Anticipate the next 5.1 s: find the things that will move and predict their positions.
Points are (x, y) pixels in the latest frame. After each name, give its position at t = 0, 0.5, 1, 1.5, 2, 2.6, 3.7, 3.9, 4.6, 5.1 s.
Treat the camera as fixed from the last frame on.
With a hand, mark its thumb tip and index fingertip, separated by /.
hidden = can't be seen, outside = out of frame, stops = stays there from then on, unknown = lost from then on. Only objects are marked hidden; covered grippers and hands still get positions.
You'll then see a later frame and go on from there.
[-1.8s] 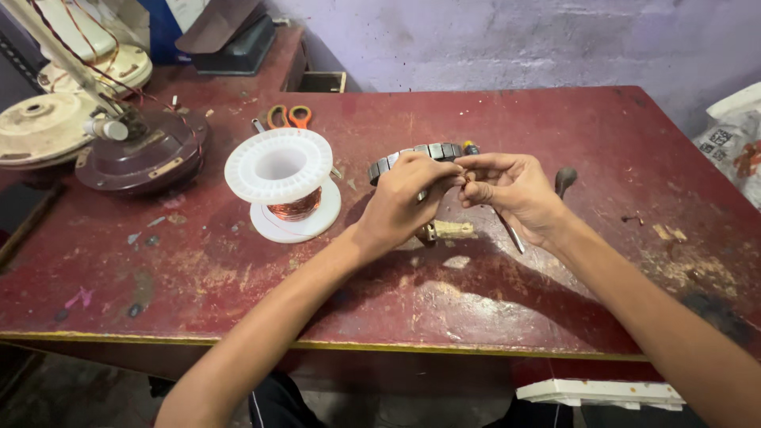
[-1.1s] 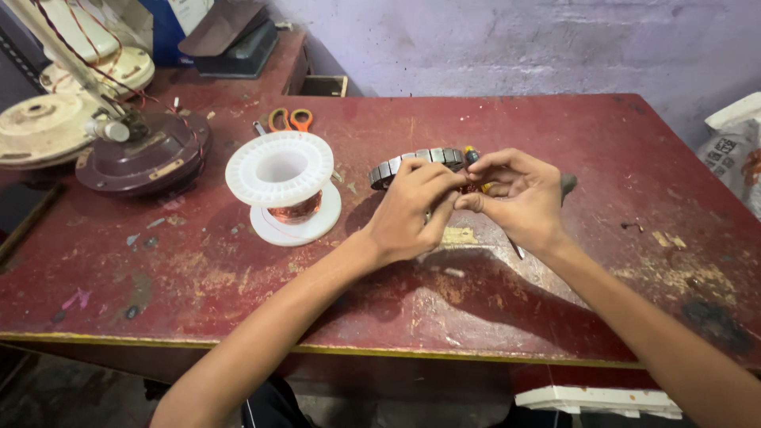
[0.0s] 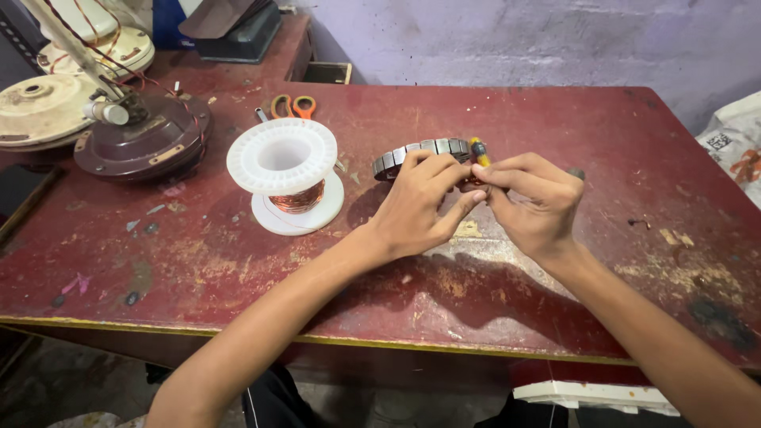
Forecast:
metal fan stator with shaft: (421, 157) (420, 155) (417, 153) (421, 155) (425, 153) (426, 151) (426, 153) (427, 153) (434, 157) (439, 152)
left hand: (477, 195)/(474, 175) (461, 181)/(466, 177) (471, 187)/(469, 174) (466, 178)/(467, 175) (461, 177)/(466, 169) (472, 178)/(466, 177) (468, 178)/(466, 172) (469, 179)/(467, 172) (447, 179)/(433, 116) (444, 177)/(432, 129)
right hand: (479, 176)/(479, 166) (469, 178)/(472, 161) (481, 170)/(472, 164) (476, 177)/(473, 159) (478, 180)/(474, 166) (487, 173)/(478, 157) (468, 181)/(469, 155) (471, 182)/(473, 156) (504, 161)/(499, 173) (506, 161)/(507, 170)

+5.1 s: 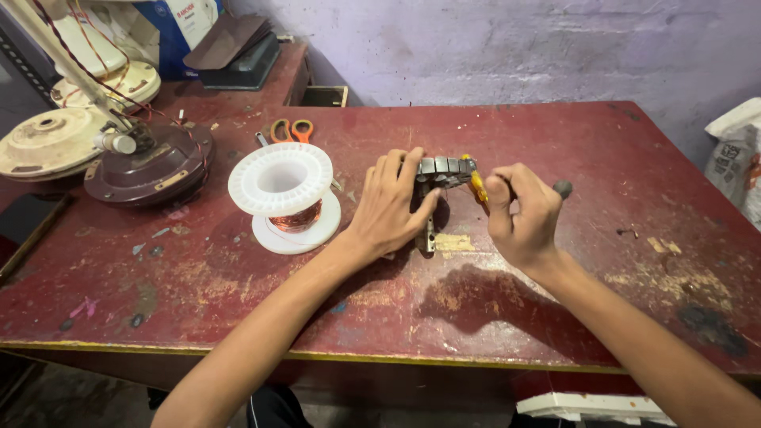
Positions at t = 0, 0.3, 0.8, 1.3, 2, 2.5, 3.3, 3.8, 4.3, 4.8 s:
metal fan stator with shaft: (429, 174) (428, 176) (423, 175) (426, 178) (422, 177) (417, 178) (424, 178) (418, 179) (409, 180) (412, 180)
left hand: (435, 197)/(421, 153) (442, 188)/(428, 156) (428, 158)/(419, 165) (436, 150)/(437, 151) (429, 136)/(428, 141) (403, 149)/(405, 156) (418, 157)/(415, 158) (421, 193)/(431, 165) (438, 194)/(430, 191) (440, 197)/(441, 172)
right hand: (490, 181)/(493, 189) (454, 216)/(461, 210) (456, 197)/(453, 190) (448, 189)/(448, 178) (446, 186)/(445, 178) (499, 186)/(476, 189) (466, 183)/(462, 186) (449, 211)/(444, 222) (472, 193)/(471, 215) (458, 202)/(448, 188)

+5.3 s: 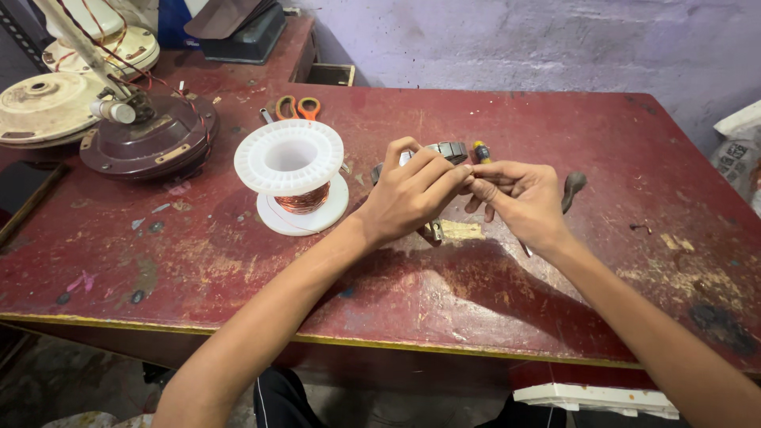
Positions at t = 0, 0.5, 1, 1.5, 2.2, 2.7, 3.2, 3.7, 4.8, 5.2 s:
dark strip of sandpaper: (571, 190) (571, 190) (571, 190) (571, 190) (571, 190) (571, 190) (571, 190) hidden (540, 136) (519, 137)
left hand: (463, 187)/(467, 165) (469, 187)/(473, 165) (459, 176)/(462, 156) (480, 191)/(484, 166) (472, 179)/(466, 162) (473, 175)/(479, 168) (478, 179)/(483, 176) (485, 213)/(479, 198) (438, 164)/(427, 145) (444, 165)/(429, 157)
right hand: (475, 184)/(467, 171) (481, 174)/(469, 188) (476, 182)/(480, 146) (489, 171)/(487, 161) (480, 175)/(479, 157) (482, 171)/(486, 157) (491, 169)/(491, 159) (531, 149)/(520, 148) (539, 143)/(537, 136) (516, 141)/(519, 138)

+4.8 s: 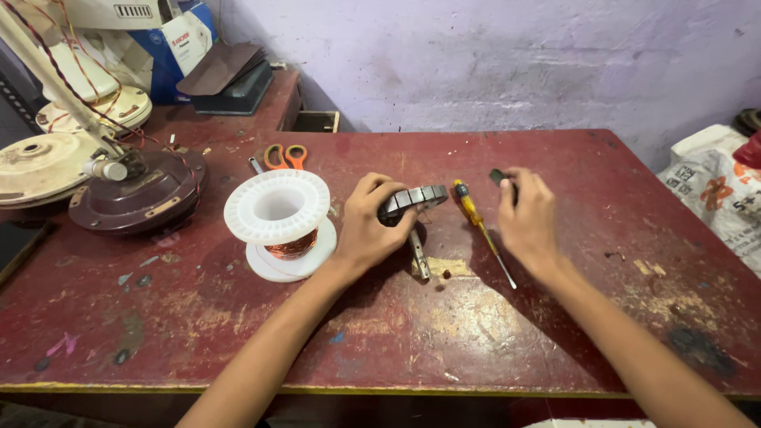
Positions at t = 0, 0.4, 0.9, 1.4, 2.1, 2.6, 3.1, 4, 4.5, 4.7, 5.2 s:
dark strip of sandpaper: (503, 182) (487, 185) (466, 185) (462, 205) (453, 208) (451, 218) (448, 214) (462, 211) (460, 208) (469, 214) (470, 219)
left hand: (415, 208)/(403, 191) (421, 209)/(407, 201) (431, 219)/(401, 194) (429, 206)/(401, 199) (421, 197)/(403, 198) (417, 196)/(402, 198) (414, 195)/(405, 193) (422, 191)/(402, 196) stops
right hand: (507, 183)/(505, 176) (486, 182)/(489, 179) (469, 187)/(467, 179) (455, 194)/(450, 190) (442, 202)/(442, 187) (435, 207)/(433, 192) (436, 208)/(435, 193) (442, 203)/(443, 185) (438, 203)/(437, 186) (443, 201)/(442, 187) (448, 200)/(443, 189)

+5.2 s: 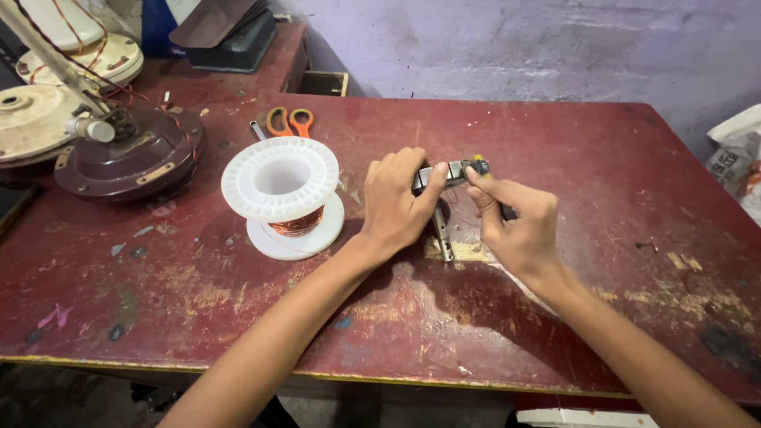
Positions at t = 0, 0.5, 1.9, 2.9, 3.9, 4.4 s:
dark strip of sandpaper: (502, 203) (511, 183) hidden (492, 207) hidden hidden
left hand: (446, 165)/(425, 173) (425, 198)/(420, 163) (432, 203)/(434, 170) stops
right hand: (476, 180)/(471, 168) (489, 167)/(488, 152) (474, 185)/(464, 172) (478, 184)/(461, 161) (482, 188)/(461, 166) (471, 197)/(450, 173)

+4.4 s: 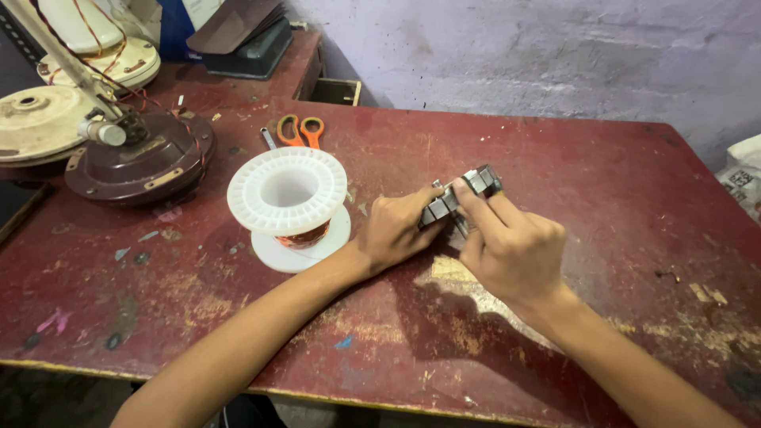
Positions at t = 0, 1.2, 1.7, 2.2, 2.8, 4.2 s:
right hand: (483, 218)/(461, 193) (481, 212)/(470, 188) (495, 202)/(482, 179) (499, 209)/(472, 179) (496, 196)/(478, 178) (483, 203)/(475, 189)

